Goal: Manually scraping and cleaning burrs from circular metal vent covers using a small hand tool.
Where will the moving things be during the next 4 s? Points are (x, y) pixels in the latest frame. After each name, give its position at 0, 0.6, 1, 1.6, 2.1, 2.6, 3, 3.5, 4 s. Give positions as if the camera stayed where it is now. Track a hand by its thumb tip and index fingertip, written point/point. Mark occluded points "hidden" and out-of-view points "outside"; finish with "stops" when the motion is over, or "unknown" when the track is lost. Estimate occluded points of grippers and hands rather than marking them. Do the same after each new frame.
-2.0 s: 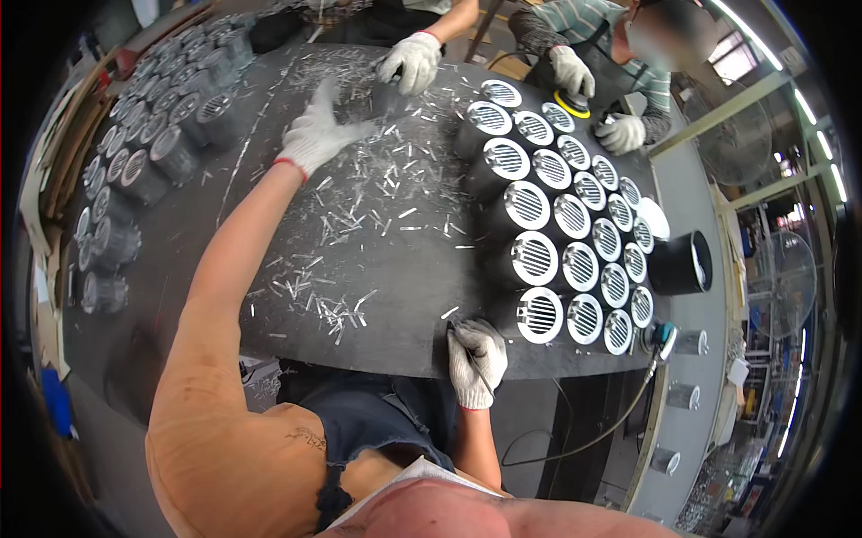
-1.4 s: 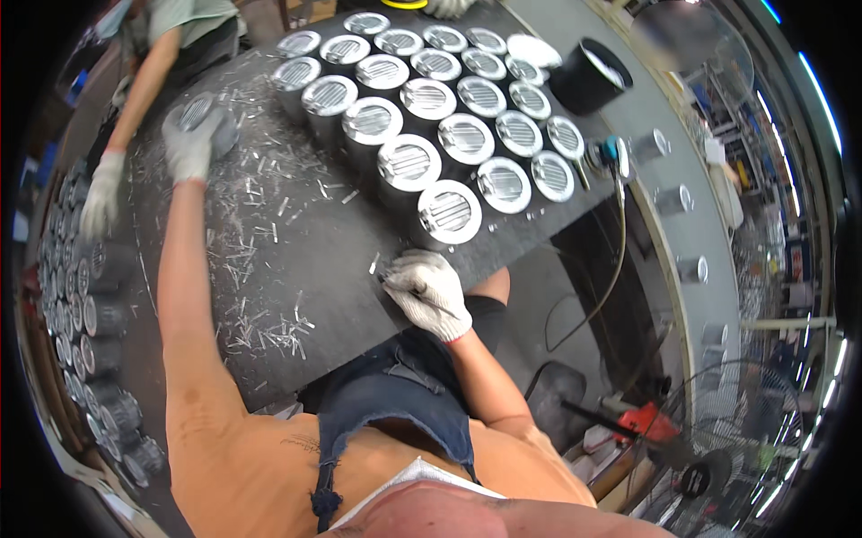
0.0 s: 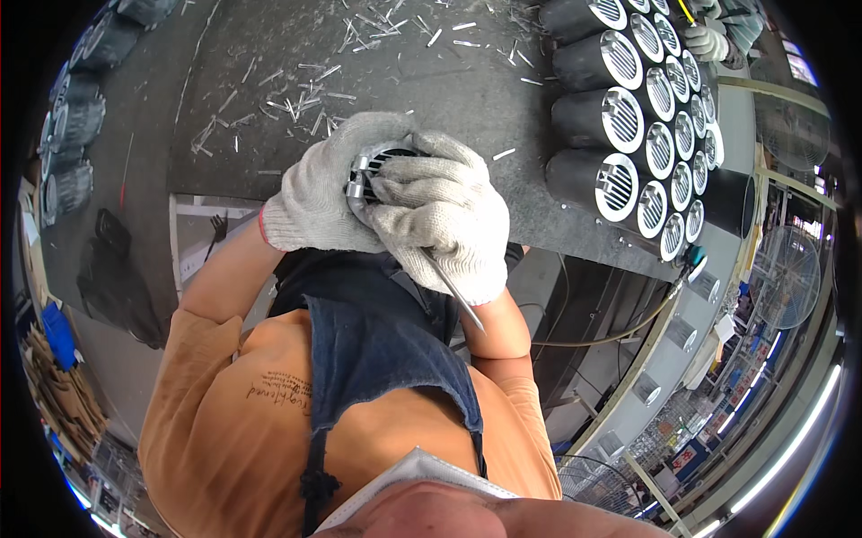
slotted cylindrical metal vent cover: (382, 180) (409, 191) (540, 75) hidden hidden hidden hidden hidden hidden
gray metal hand file: (447, 282) (532, 245) (536, 226) hidden hidden hidden hidden hidden hidden
left hand: (403, 229)/(406, 122) (370, 232)/(414, 140) (445, 65)/(524, 1) (691, 39)/(706, 28) (672, 25)/(683, 15) (645, 33)/(645, 6) (673, 136)/(686, 114) (322, 111)/(345, 72) unknown
right hand: (370, 216)/(395, 227) (485, 196)/(504, 195) (493, 188)/(508, 190) (495, 188)/(506, 194) (636, 271)/(649, 285) (649, 251)/(656, 243) (657, 252)/(665, 239) (573, 283)/(605, 282) (438, 70)/(453, 29)

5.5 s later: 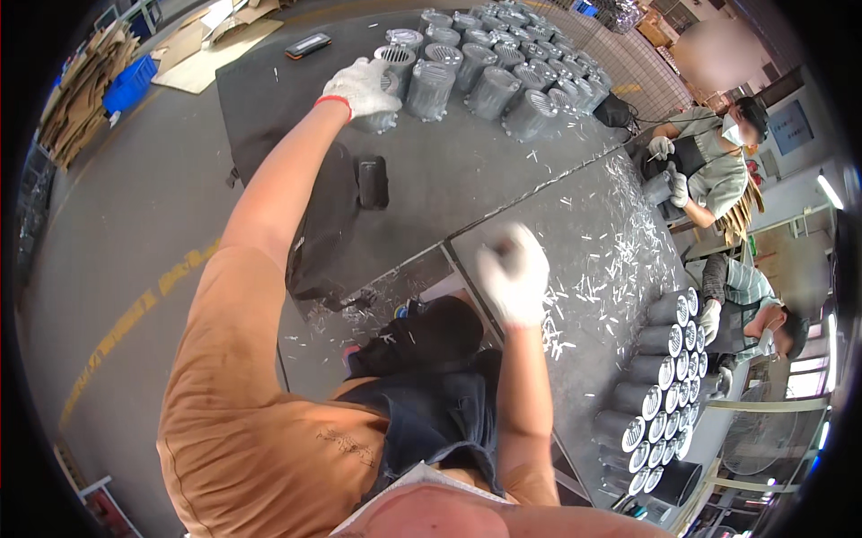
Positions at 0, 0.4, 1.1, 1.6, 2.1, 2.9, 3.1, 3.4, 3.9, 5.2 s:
red-handled needle file: hidden hidden (583, 394) (600, 435) (601, 415) (592, 419) (594, 424) (589, 427) (582, 411) (585, 426)
slotted cylindrical metal vent cover: (377, 105) (425, 116) (592, 393) (585, 381) (584, 388) (579, 379) (577, 381) (578, 381) (574, 385) (567, 374)
left hand: (393, 105)/(384, 71) (427, 119)/(417, 69) (551, 383)/(584, 382) (542, 376)/(580, 356) (545, 381)/(583, 358) (539, 378)/(578, 349) (538, 379)/(577, 351) (540, 381)/(579, 353) (543, 384)/(577, 359) (539, 368)/(584, 360)
right hand: (488, 249)/(490, 242) (557, 381)/(561, 372) (571, 379)/(576, 363) (579, 422)/(583, 410) (583, 399)/(581, 390) (584, 415)/(571, 406) (576, 413)/(573, 407) (571, 410)/(562, 408) (564, 394)/(572, 390) (584, 426)/(578, 408)

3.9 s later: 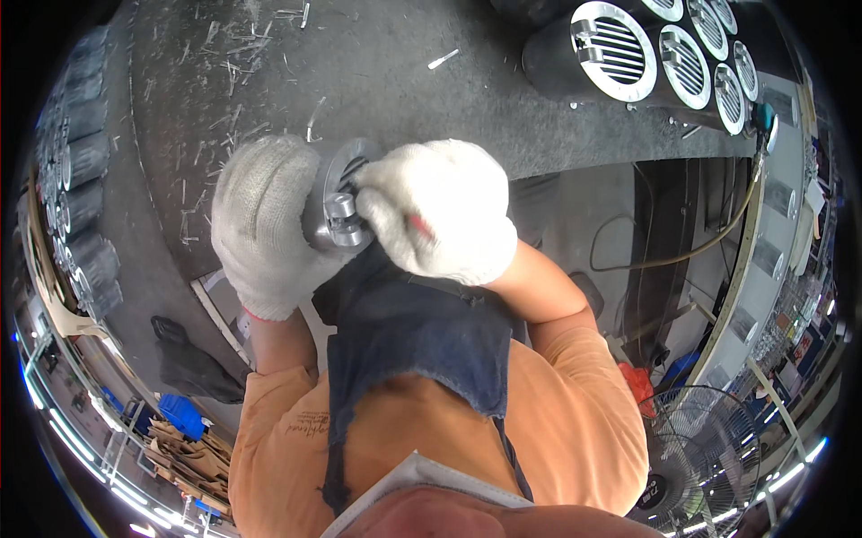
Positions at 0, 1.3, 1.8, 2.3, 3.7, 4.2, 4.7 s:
red-handled needle file: (404, 213) (477, 182) (414, 203) (432, 195) hidden hidden (471, 142)
slotted cylindrical metal vent cover: (342, 196) (326, 190) (336, 201) (327, 193) outside stops
slotted cylindrical metal vent cover: hidden hidden hidden hidden (93, 154) (117, 158) (378, 182)
left hand: (359, 206)/(308, 153) (327, 206)/(315, 134) (337, 207)/(334, 142) (329, 205)/(313, 135) (91, 143)/(59, 159) (129, 154)/(90, 133) (386, 200)/(383, 173)
right hand: (379, 191)/(370, 182) (493, 159)/(445, 146) (391, 181)/(375, 174) (418, 180)/(399, 185) (479, 120)/(460, 111) (466, 119)/(447, 108) (492, 138)/(450, 106)

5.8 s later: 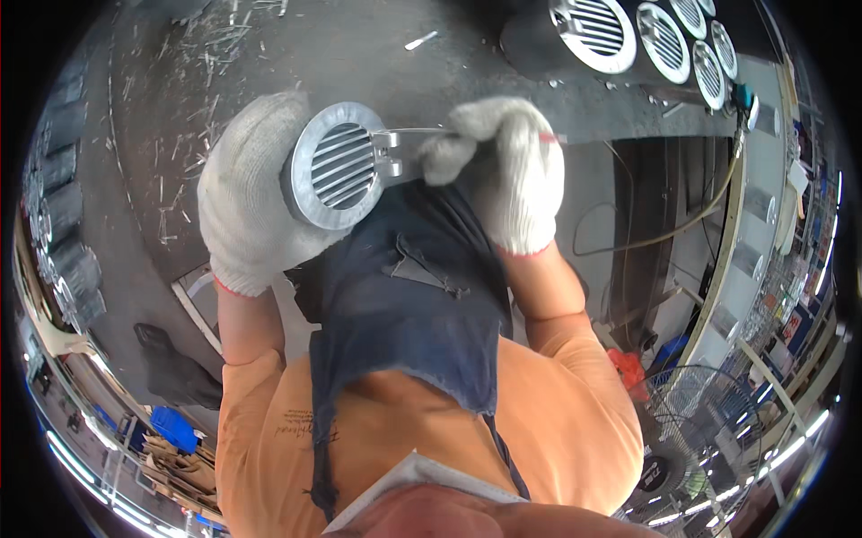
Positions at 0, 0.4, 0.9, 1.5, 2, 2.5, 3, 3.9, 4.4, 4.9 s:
red-handled needle file: (465, 133) (394, 120) (452, 86) (415, 206) (457, 147) (446, 119) (437, 181) (463, 123) (414, 246) (472, 191)
slotted cylindrical metal vent cover: (334, 167) (267, 168) (303, 179) (336, 171) (324, 172) (335, 178) (325, 181) (325, 172) (345, 174) (297, 177)
left hand: (355, 178)/(320, 108) (341, 187)/(289, 127) (319, 194)/(266, 123) (339, 183)/(322, 115) (331, 184)/(301, 114) (339, 181)/(316, 125) (340, 187)/(299, 128) (335, 186)/(293, 116) (346, 184)/(323, 120) (318, 190)/(262, 118)
right hand: (522, 114)/(459, 123) (418, 115)/(386, 72) (435, 66)/(382, 54) (379, 175)/(373, 155) (440, 130)/(412, 129) (440, 90)/(404, 125) (403, 160)/(384, 148) (503, 72)/(440, 107) (379, 211)/(388, 199) (459, 202)/(436, 193)

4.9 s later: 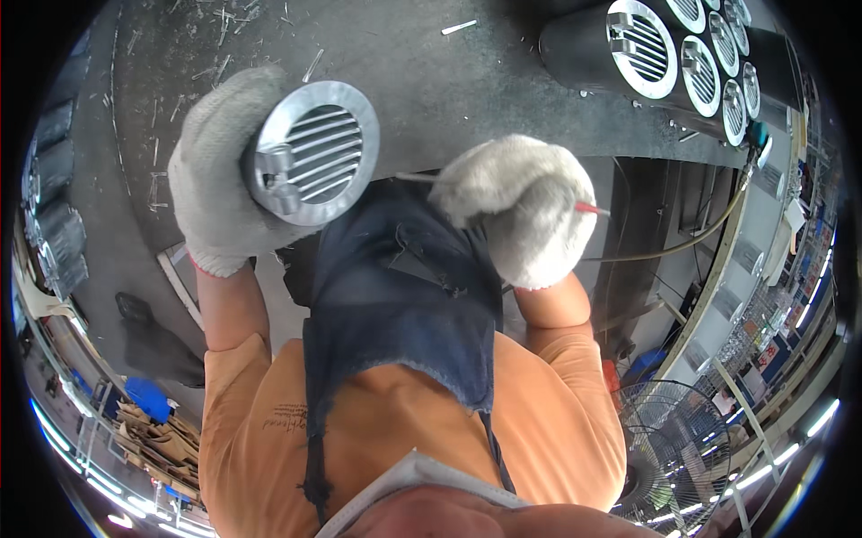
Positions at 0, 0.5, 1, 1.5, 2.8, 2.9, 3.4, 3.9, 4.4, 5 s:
red-handled needle file: (498, 192) (473, 185) (454, 171) (434, 177) (426, 142) (424, 145) (439, 145) (512, 112) (504, 103) (504, 97)
slotted cylindrical metal vent cover: (312, 153) (326, 150) (327, 147) (329, 145) (328, 154) (327, 155) (344, 159) (87, 126) hidden hidden
left hand: (331, 169)/(283, 83) (341, 168)/(298, 77) (340, 164)/(297, 80) (348, 171)/(312, 81) (352, 171)/(305, 93) (351, 172)/(305, 92) (353, 169)/(318, 102) (46, 177)/(56, 125) unknown
right hand: (484, 201)/(460, 189) (420, 199)/(404, 178) (427, 184)/(427, 152) (419, 192)/(403, 163) (397, 164)/(397, 131) (397, 172)/(400, 136) (462, 179)/(446, 157) (564, 121)/(533, 106) (519, 102)/(504, 95) (533, 101)/(520, 91)

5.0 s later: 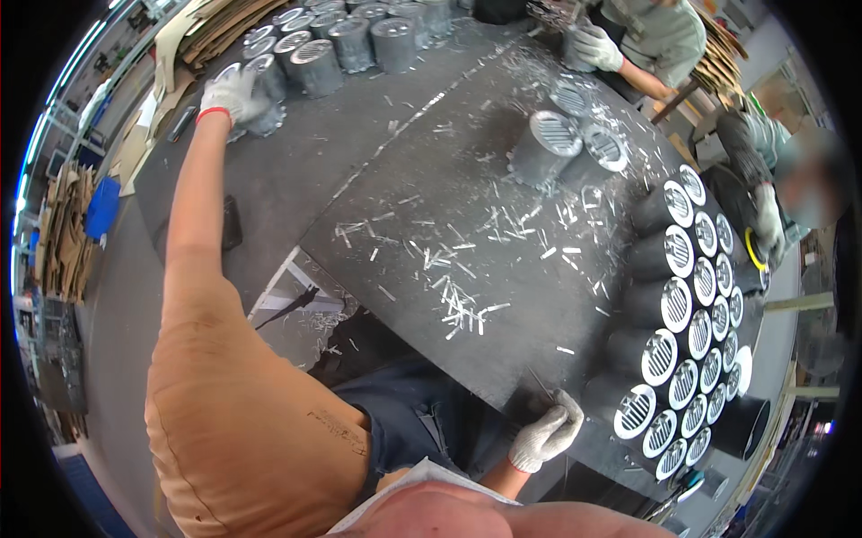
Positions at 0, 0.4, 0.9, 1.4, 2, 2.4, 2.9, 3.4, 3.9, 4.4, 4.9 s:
red-handled needle file: (550, 394) (561, 390) hidden hidden hidden hidden (530, 427) (516, 423) (511, 436) (504, 436) (523, 416)
slotted cylindrical metal vent cover: (259, 110) (249, 105) (419, 360) (469, 329) (477, 342) (489, 359) (473, 359) (472, 381) (469, 364) (468, 363) (466, 355)
left hand: (269, 102)/(260, 60) (279, 110)/(259, 87) (390, 370)/(429, 365) (443, 333)/(428, 233) (458, 308)/(509, 251) (461, 344)/(520, 288) (456, 368)/(515, 331) (462, 379)/(519, 362) (454, 371)/(505, 339) (450, 372)/(503, 336) (443, 378)/(498, 321)
right hand: (562, 406)/(559, 396) (576, 399)/(569, 387) (495, 349)/(496, 319) (467, 323)/(495, 296) (534, 382)/(533, 379) (520, 394)/(524, 388) (511, 419)/(528, 420) (504, 406)/(514, 404) (502, 431)/(519, 431) (482, 430)/(498, 425) (508, 412)/(524, 410)

